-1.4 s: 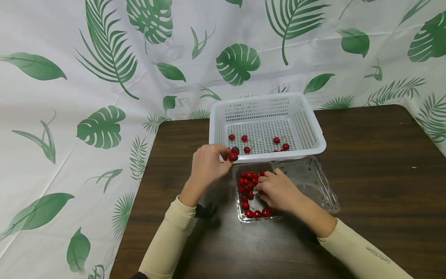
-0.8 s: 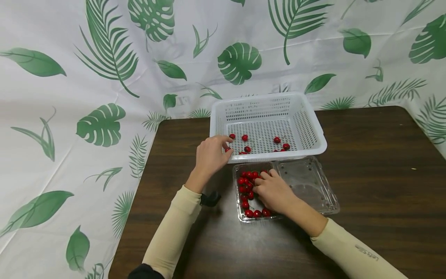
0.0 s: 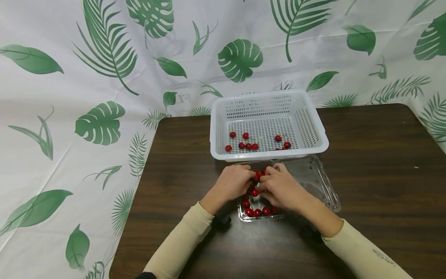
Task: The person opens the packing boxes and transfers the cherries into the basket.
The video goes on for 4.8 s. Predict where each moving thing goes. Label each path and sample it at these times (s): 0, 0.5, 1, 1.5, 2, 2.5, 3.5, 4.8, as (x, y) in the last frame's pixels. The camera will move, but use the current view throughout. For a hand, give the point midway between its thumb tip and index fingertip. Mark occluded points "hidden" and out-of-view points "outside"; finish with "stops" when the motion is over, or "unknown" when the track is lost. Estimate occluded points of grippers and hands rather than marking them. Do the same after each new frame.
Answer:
small bunch of red cherries: (263, 173) (263, 175) (264, 178) (264, 178) (265, 178) (264, 179) (264, 180) (285, 135)
left hand: (254, 180) (268, 194) (267, 197) (266, 194) (266, 192) (272, 196) (267, 207) (256, 201)
right hand: (262, 195) (268, 182) (269, 184) (270, 184) (269, 185) (268, 186) (270, 185) (293, 137)

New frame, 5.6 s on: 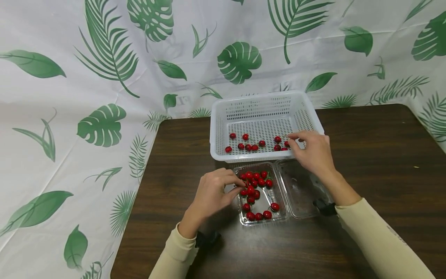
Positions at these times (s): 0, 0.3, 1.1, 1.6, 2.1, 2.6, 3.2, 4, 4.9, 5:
red cherry: (249, 191) (244, 163) (233, 147) (235, 143) stops
left hand: (245, 188) (240, 175) (239, 145) (254, 183) (253, 188) (253, 186) (253, 187) (251, 184) stops
right hand: (291, 138) (284, 150) (250, 199) (257, 202) (262, 202) (265, 200) (265, 200) (265, 199) stops

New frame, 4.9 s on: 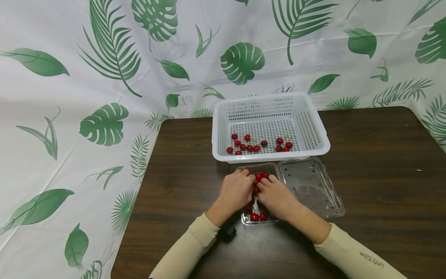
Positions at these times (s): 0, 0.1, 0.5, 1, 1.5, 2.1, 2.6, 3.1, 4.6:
red cherry: hidden hidden hidden hidden (259, 178) (259, 172) (249, 154) (243, 141) (238, 151)
left hand: (253, 183) (252, 183) (251, 182) (254, 181) (255, 181) (252, 176) (242, 160) (238, 146) (253, 195)
right hand: (266, 197) (266, 197) (268, 191) (278, 157) (285, 146) (279, 153) (268, 180) (270, 185) (270, 186)

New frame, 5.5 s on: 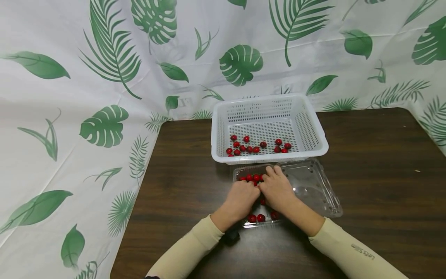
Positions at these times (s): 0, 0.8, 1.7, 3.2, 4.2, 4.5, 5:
red cherry: hidden (262, 180) (265, 171) (278, 147) stops
red cherry: hidden hidden (256, 180) (244, 178) (236, 145) stops
left hand: (253, 197) (253, 195) (253, 192) (246, 177) (238, 144) (248, 156) (255, 184)
right hand: (269, 191) (269, 192) (267, 179) (278, 148) (264, 191) (266, 191) (269, 192)

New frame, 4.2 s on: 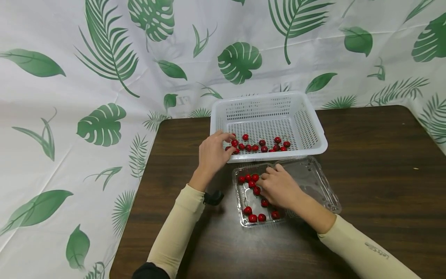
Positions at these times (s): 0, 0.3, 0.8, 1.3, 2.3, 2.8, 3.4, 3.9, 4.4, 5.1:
pair of red cherries: hidden hidden hidden hidden hidden hidden hidden hidden (254, 184) (265, 170)
left hand: (237, 143) (247, 154) (254, 182) (253, 185) (252, 190) (251, 190) (252, 191) (252, 191) (251, 190) (253, 187)
right hand: (263, 190) (265, 190) (268, 190) (269, 191) (264, 188) (266, 188) (266, 183) (264, 185) (267, 184) (279, 172)

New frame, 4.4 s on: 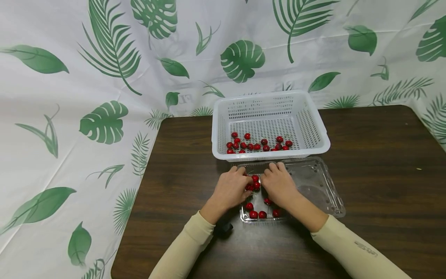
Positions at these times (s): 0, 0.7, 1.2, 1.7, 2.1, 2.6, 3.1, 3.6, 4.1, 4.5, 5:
pair of red cherries: (256, 183) (267, 169) (281, 144) (286, 135) (279, 148) stops
small bunch of red cherries: (249, 187) (250, 185) (252, 186) (251, 186) (250, 187) (250, 187) (250, 185) (245, 165) (242, 151) stops
left hand: (253, 189) (255, 186) (256, 187) (256, 188) (255, 188) (254, 188) (254, 185) (250, 166) (247, 151) (247, 149) (248, 153)
right hand: (269, 183) (282, 171) (293, 148) (299, 140) (293, 142) (273, 195) (269, 206) stops

